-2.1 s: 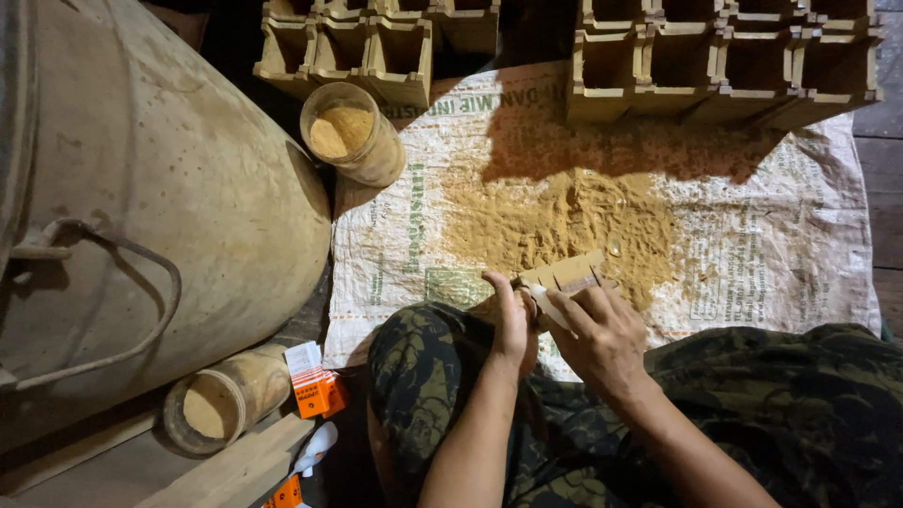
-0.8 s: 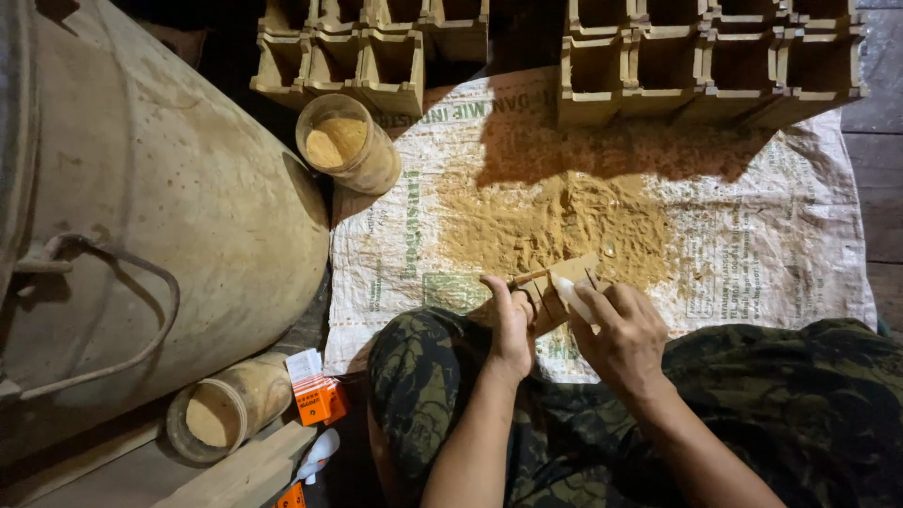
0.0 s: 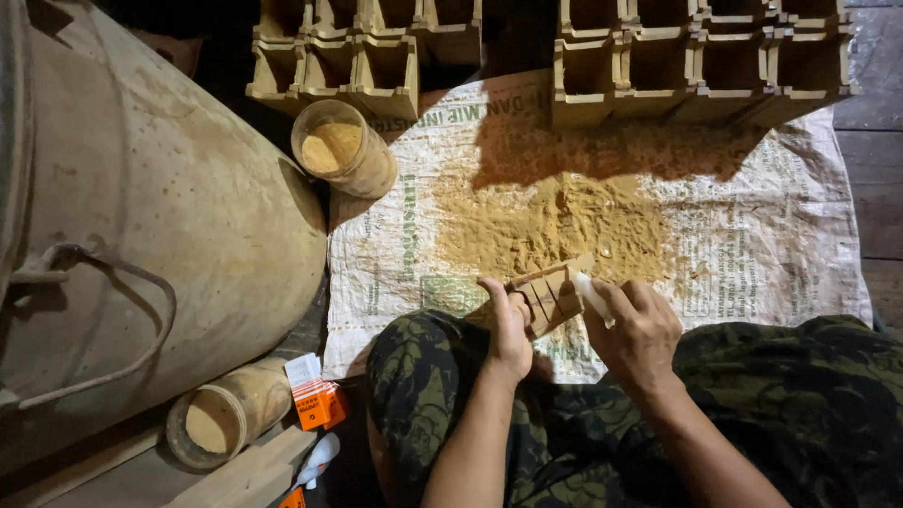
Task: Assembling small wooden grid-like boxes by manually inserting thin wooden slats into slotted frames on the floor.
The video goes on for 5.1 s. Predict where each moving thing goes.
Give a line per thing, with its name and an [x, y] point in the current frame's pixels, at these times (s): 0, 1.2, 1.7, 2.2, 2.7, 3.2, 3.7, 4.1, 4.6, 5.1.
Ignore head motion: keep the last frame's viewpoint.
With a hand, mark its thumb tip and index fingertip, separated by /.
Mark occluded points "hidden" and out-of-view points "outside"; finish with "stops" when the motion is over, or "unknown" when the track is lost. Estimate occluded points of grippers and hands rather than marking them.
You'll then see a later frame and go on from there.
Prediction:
slotted wooden box: [552, 294] [556, 294] [543, 289] [523, 270] [483, 256] [539, 301] [547, 291] [482, 258] [489, 255] [521, 265]
small white glue bottle: [591, 295] [631, 286] [673, 268] stops
left hand: [478, 283]/[520, 303] [479, 286]/[522, 299] [462, 286]/[497, 311] [486, 283]/[514, 273] [435, 270]/[451, 296] [444, 267]/[497, 281] [462, 262]/[491, 303] [454, 245]/[451, 264] [484, 263]/[468, 260] [516, 285]/[499, 275]
right hand: [597, 293]/[596, 289] [631, 287]/[635, 282] [673, 281]/[690, 268] [669, 299]/[695, 265] [696, 296]/[723, 256] [585, 311]/[583, 301] [591, 276]/[586, 300] [578, 266]/[585, 243] [545, 246]/[548, 239] [561, 258]/[565, 251]

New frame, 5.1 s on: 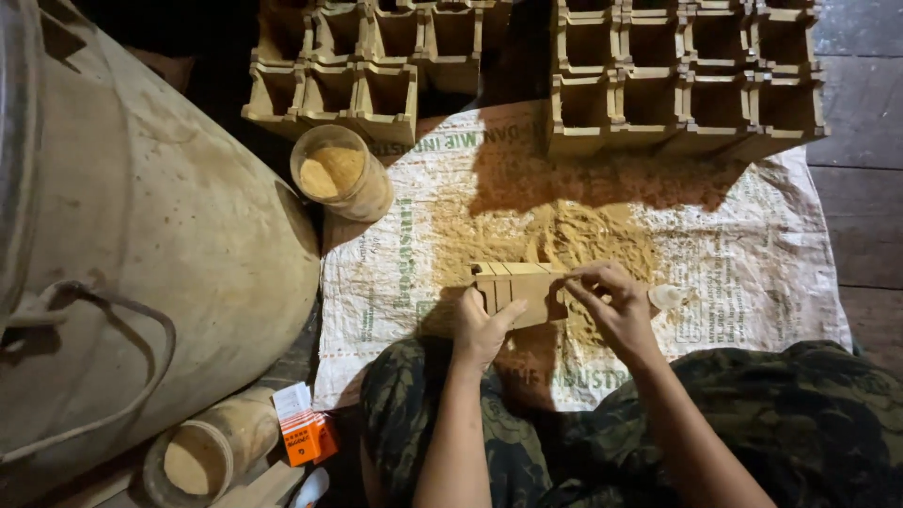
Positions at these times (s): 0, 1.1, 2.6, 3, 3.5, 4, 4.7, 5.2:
slotted wooden box: [521, 292] [527, 293] [533, 290] [539, 290] [537, 291] [539, 292] [491, 281] [530, 292]
left hand: [515, 312]/[497, 301] [525, 314]/[507, 313] [536, 305]/[504, 321] [544, 312]/[514, 323] [533, 312]/[514, 312] [534, 317]/[517, 317] [486, 293]/[470, 295] [533, 316]/[511, 309]
right hand: [561, 286]/[565, 279] [568, 284]/[576, 270] [568, 280]/[575, 270] [553, 290]/[582, 271] [553, 292]/[576, 265] [559, 279]/[575, 266] [577, 294]/[581, 276] [594, 274]/[597, 270]

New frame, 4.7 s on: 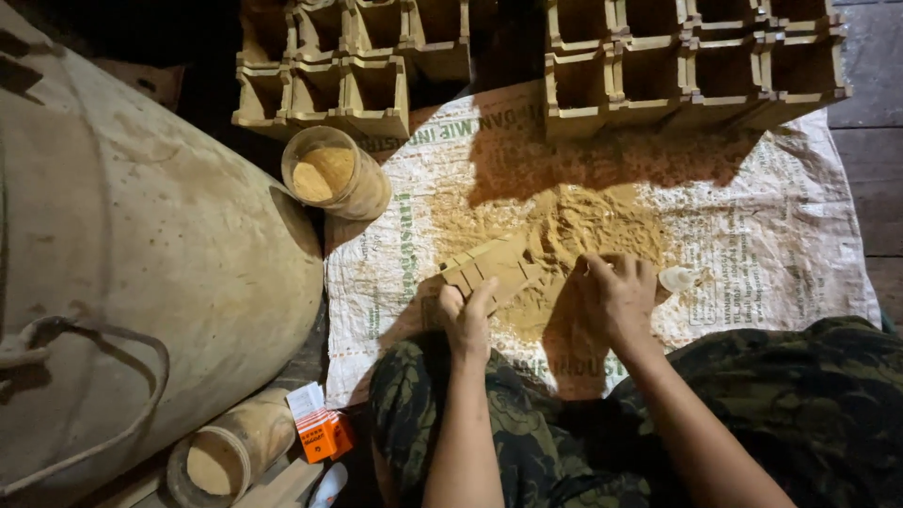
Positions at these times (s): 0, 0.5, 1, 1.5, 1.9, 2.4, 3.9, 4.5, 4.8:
slotted wooden box: [491, 272] [531, 282] [544, 285] [548, 290] [544, 293] [529, 282] [541, 288] stops
left hand: [486, 285]/[471, 288] [535, 306]/[513, 300] [549, 315]/[525, 312] [546, 322]/[522, 319] [544, 322]/[524, 317] [527, 308]/[506, 299] [544, 314]/[524, 309] [539, 310]/[516, 302] [536, 321]/[529, 316]
right hand: [581, 280]/[585, 261] [596, 260]/[599, 255] [549, 285]/[558, 261] [566, 279]/[575, 264] [557, 272]/[564, 257] [597, 278]/[590, 270] [582, 254]/[578, 247] [604, 276]/[605, 276] [558, 282]/[557, 281]

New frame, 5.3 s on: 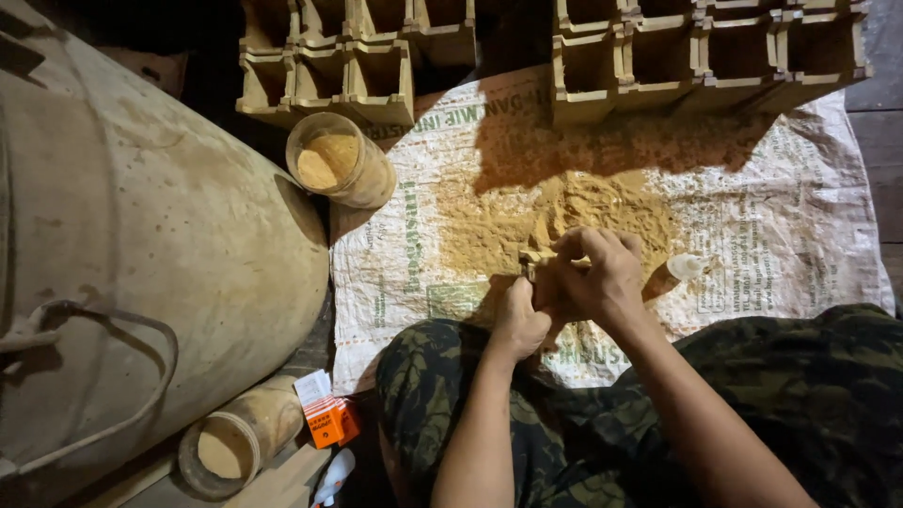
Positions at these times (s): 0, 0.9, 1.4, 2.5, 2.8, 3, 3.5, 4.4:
left hand: [542, 315]/[538, 307] [548, 298]/[529, 296] [542, 305]/[534, 303] [558, 305]/[534, 303] [547, 292]/[527, 296] [548, 298]/[526, 295] stops
right hand: [561, 257]/[560, 252] [611, 268]/[611, 264] [556, 272]/[565, 264] [599, 228]/[598, 224] [607, 276]/[617, 272] [621, 266]/[625, 264] [601, 268]/[617, 250] [587, 278]/[612, 253]

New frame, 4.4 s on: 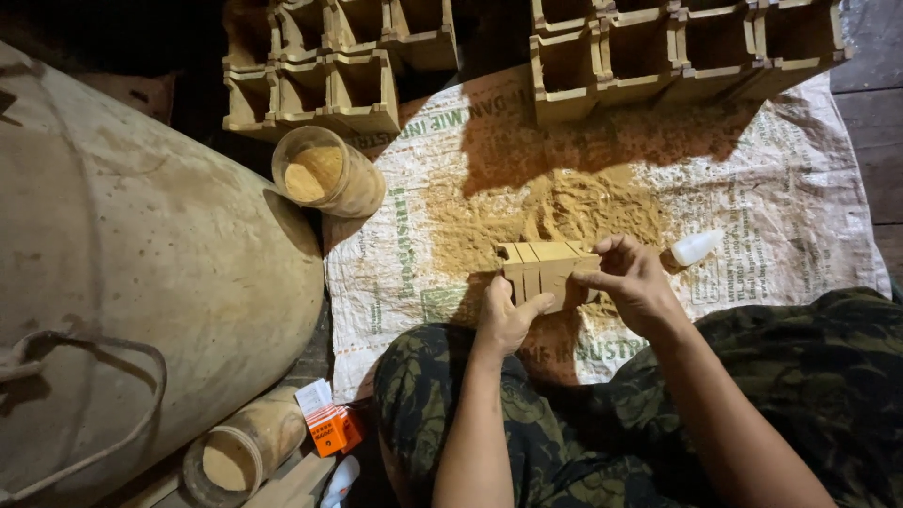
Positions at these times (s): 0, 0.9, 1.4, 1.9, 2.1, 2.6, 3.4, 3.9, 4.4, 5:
right hand: [575, 276]/[598, 250] [570, 273]/[594, 245] [588, 264]/[601, 243] [591, 257]/[603, 239] [574, 258]/[589, 242] [595, 289]/[598, 282] [578, 257]/[579, 249] [587, 246]/[587, 239] [604, 282]/[603, 284] [542, 272]/[551, 265]

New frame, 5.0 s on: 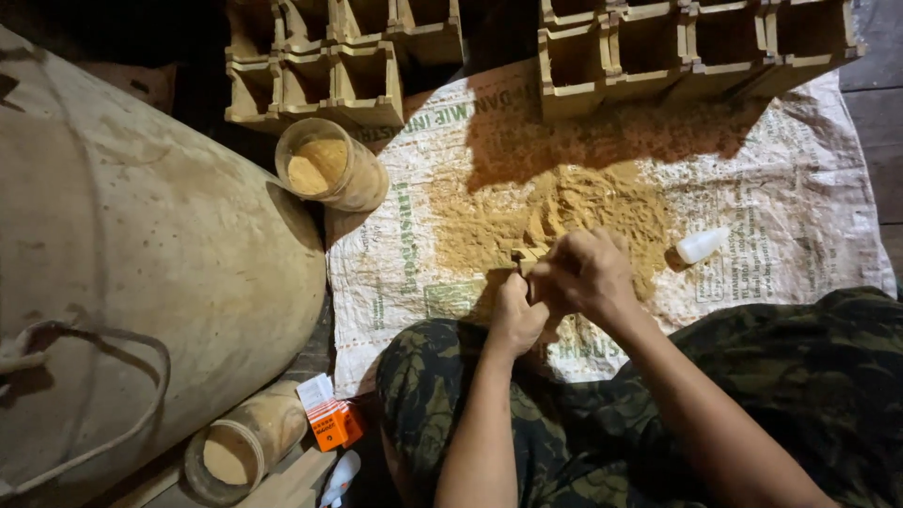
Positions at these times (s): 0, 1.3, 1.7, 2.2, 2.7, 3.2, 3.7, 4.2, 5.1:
left hand: [542, 305]/[539, 299] [545, 295]/[526, 295] [542, 289]/[524, 290] [558, 296]/[531, 304] [557, 298]/[536, 298] [557, 297]/[523, 305] [550, 294]/[526, 293] [533, 287]/[514, 285] [566, 301]/[536, 302]
right hand: [547, 268]/[556, 261] [613, 239]/[617, 237] [613, 271]/[617, 268] [578, 257]/[598, 252] [586, 263]/[609, 238] [611, 255]/[622, 229] [608, 239]/[608, 235] [603, 285]/[597, 267] [583, 255]/[584, 247]

